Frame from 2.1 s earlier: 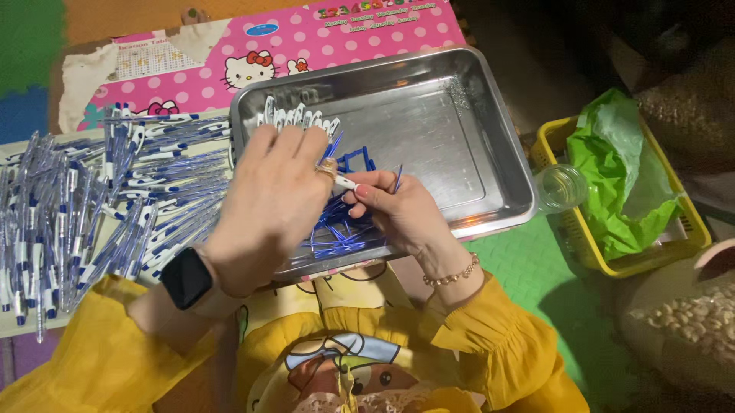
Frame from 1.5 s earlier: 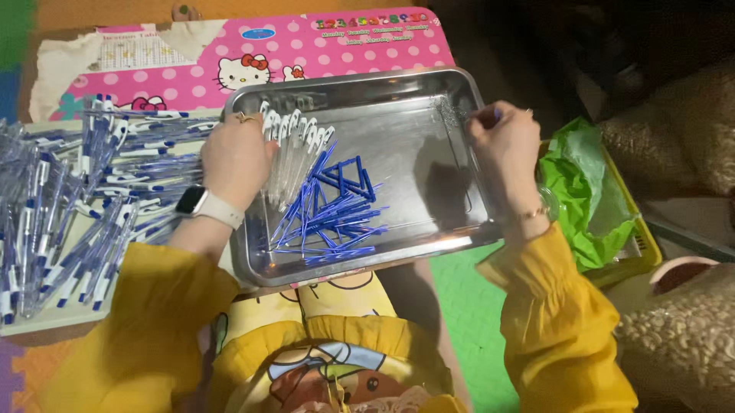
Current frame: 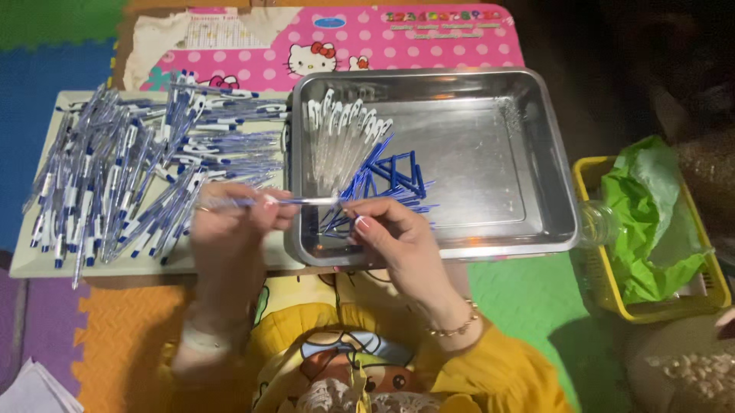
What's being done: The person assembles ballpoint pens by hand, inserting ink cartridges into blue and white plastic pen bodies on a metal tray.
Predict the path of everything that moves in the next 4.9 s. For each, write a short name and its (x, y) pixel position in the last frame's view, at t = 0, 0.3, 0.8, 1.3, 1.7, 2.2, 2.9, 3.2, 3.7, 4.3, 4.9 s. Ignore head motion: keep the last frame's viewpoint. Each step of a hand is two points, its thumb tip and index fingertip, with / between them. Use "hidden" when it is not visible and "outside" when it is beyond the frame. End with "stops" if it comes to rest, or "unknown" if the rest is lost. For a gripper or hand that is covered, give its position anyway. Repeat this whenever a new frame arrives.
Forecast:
clear pen with white clip: (287, 202) (325, 228) (344, 241) (358, 227) (357, 232) (356, 238) (361, 233) (347, 225) (343, 229) (367, 182) (359, 179)
left hand: (271, 199)/(253, 192) (324, 229)/(306, 234) (343, 245)/(350, 225) (355, 245)/(355, 218) (351, 252)/(356, 225) (351, 253)/(356, 225) (359, 255)/(356, 228) (339, 241)/(350, 219) (331, 238)/(353, 228) (371, 189)/(377, 179) (366, 180)/(363, 173)
right hand: (353, 226)/(349, 216) (386, 199)/(382, 192) (385, 206)/(382, 196) (372, 228)/(373, 215) (372, 232)/(372, 223) (375, 234)/(373, 229) (374, 230)/(374, 221) (403, 197)/(386, 185) (490, 156)/(460, 152) (486, 162)/(464, 159) (424, 167)/(408, 163)

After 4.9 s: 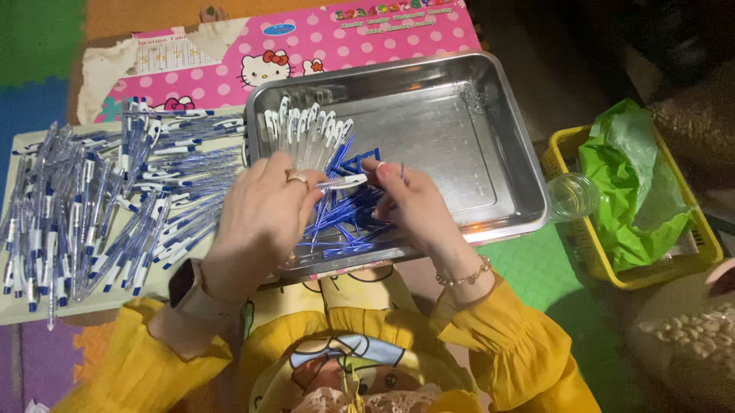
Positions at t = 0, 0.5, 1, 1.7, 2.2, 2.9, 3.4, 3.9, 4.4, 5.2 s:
clear pen with white clip: (316, 187) (332, 171) (281, 135) hidden hidden hidden hidden hidden hidden hidden
clear pen with white clip: hidden hidden hidden hidden hidden (296, 228) (310, 235) (315, 235) (319, 233) (310, 244)
thin blue stick: (402, 172) (401, 177) hidden hidden hidden hidden hidden hidden hidden (456, 172)
left hand: (319, 189)/(318, 181) (315, 175)/(312, 168) (287, 138)/(278, 125) (170, 168)/(171, 167) (197, 209)/(185, 214) (297, 234)/(300, 213) (305, 230)/(323, 216) (309, 235)/(325, 217) (306, 239)/(317, 214) (303, 250)/(323, 231)
right hand: (380, 167)/(367, 164) (362, 190)/(360, 183) (478, 129)/(482, 124) (430, 115)/(449, 112) (352, 237)/(347, 234) (331, 223)/(328, 214) (327, 234)/(329, 222) (328, 235)/(327, 226) (332, 231)/(331, 223) (449, 149)/(417, 145)

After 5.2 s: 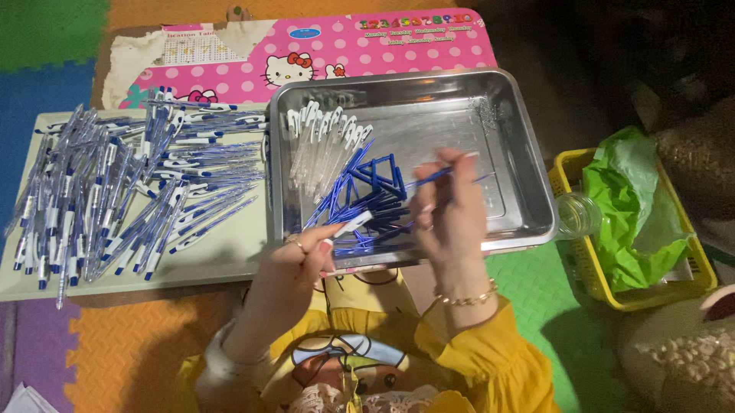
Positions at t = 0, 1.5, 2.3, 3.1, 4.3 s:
clear pen with white clip: (330, 239) (327, 197) (313, 132) hidden hidden
thin blue stick: (477, 179) (445, 184) hidden hidden hidden
blue ink refill: (402, 189) (376, 205) hidden hidden hidden
left hand: (323, 243)/(342, 227) (327, 206)/(327, 205) (319, 139)/(301, 122) (184, 184)/(183, 181) (317, 231)/(316, 211)
right hand: (471, 157)/(440, 151) (403, 198)/(400, 192) (464, 146)/(473, 139) (431, 196)/(416, 197) (348, 228)/(342, 213)

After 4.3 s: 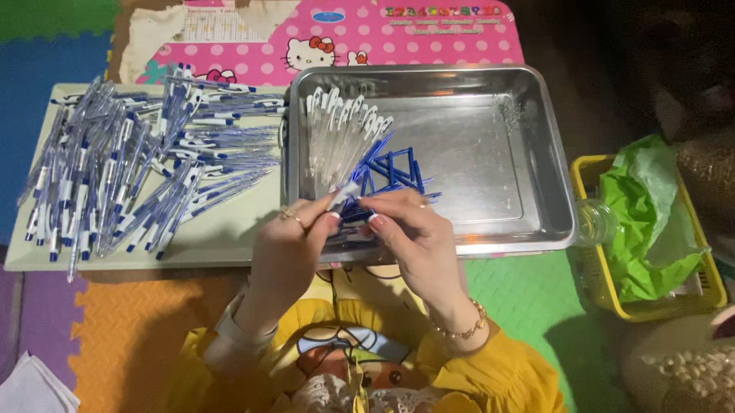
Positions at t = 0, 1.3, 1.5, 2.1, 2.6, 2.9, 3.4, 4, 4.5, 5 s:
clear pen with white clip: (331, 211) (344, 222) (343, 218) (349, 226) (318, 212) (322, 204) (323, 193) (353, 153) (331, 122) hidden
thin blue stick: hidden hidden hidden (432, 184) (496, 175) (493, 173) (421, 165) (438, 175) (591, 95) (562, 73)
left hand: (336, 218)/(335, 198) (348, 226)/(345, 205) (345, 226)/(341, 202) (346, 227)/(365, 239) (319, 212)/(335, 213) (326, 207)/(336, 202) (343, 201)/(348, 192) (341, 151)/(337, 144) (338, 131)/(335, 105) (196, 153)/(192, 130)
right hand: (372, 217)/(366, 201) (358, 223)/(358, 216) (357, 220)/(356, 213) (409, 170)/(381, 165) (490, 156)/(466, 149) (487, 157)/(457, 153) (389, 170)/(394, 146) (403, 187)/(387, 174) (540, 105)/(546, 95) (541, 64)/(541, 72)

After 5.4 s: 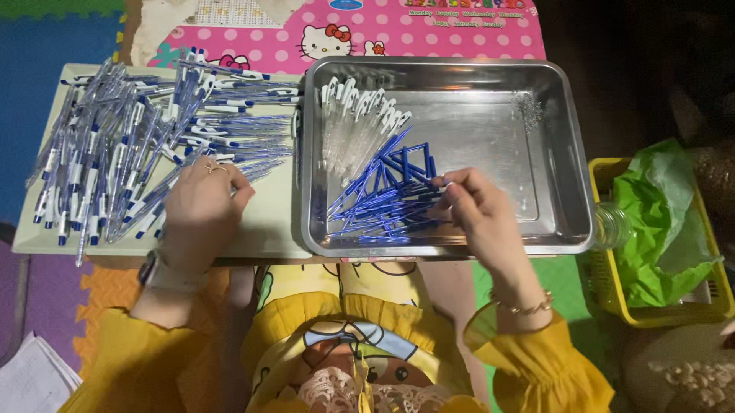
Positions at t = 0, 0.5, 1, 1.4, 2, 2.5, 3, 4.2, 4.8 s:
clear pen with white clip: hidden hidden (352, 204) (378, 221) (369, 212) (374, 217) (375, 211) (390, 217) (371, 218)
left hand: (248, 194)/(244, 188) (260, 178)/(247, 168) (327, 190)/(292, 174) (375, 225)/(381, 207) (366, 215)/(375, 198) (368, 222)/(372, 196) (372, 216)/(374, 188) (380, 230)/(388, 226) (368, 227)/(366, 224)
right hand: (448, 188)/(432, 181) (421, 219)/(410, 215) (397, 206)/(384, 197) (408, 196)/(396, 191) (388, 214)/(387, 205) (390, 216)/(390, 209) (390, 212)/(389, 204) (459, 171)/(431, 174) (436, 171)/(419, 175)

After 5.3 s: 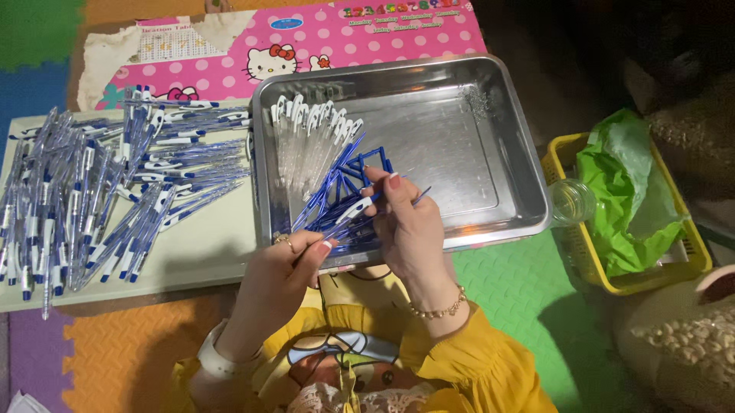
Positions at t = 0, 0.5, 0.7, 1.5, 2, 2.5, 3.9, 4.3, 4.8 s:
clear pen with white clip: (331, 231) (334, 231) (330, 237) (308, 187) (264, 149) hidden hidden hidden hidden
thin blue stick: (421, 196) (415, 197) (441, 180) (413, 181) (452, 169) (435, 181) hidden hidden hidden
blue ink refill: hidden hidden (368, 201) (356, 185) (378, 168) (362, 189) hidden hidden hidden
left hand: (321, 243)/(332, 252) (324, 244)/(346, 234) (321, 247)/(346, 242) (311, 184)/(280, 194) (262, 153)/(269, 136) (341, 194)/(349, 189) (314, 237)/(320, 218) (165, 231)/(162, 220) (153, 219)/(138, 214)
right hand: (391, 176)/(371, 172) (377, 188)/(354, 181) (407, 167)/(383, 159) (369, 183)/(358, 177) (406, 167)/(404, 161) (390, 184)/(388, 174) (470, 134)/(483, 124) (492, 91)/(499, 89) (346, 207)/(341, 192)

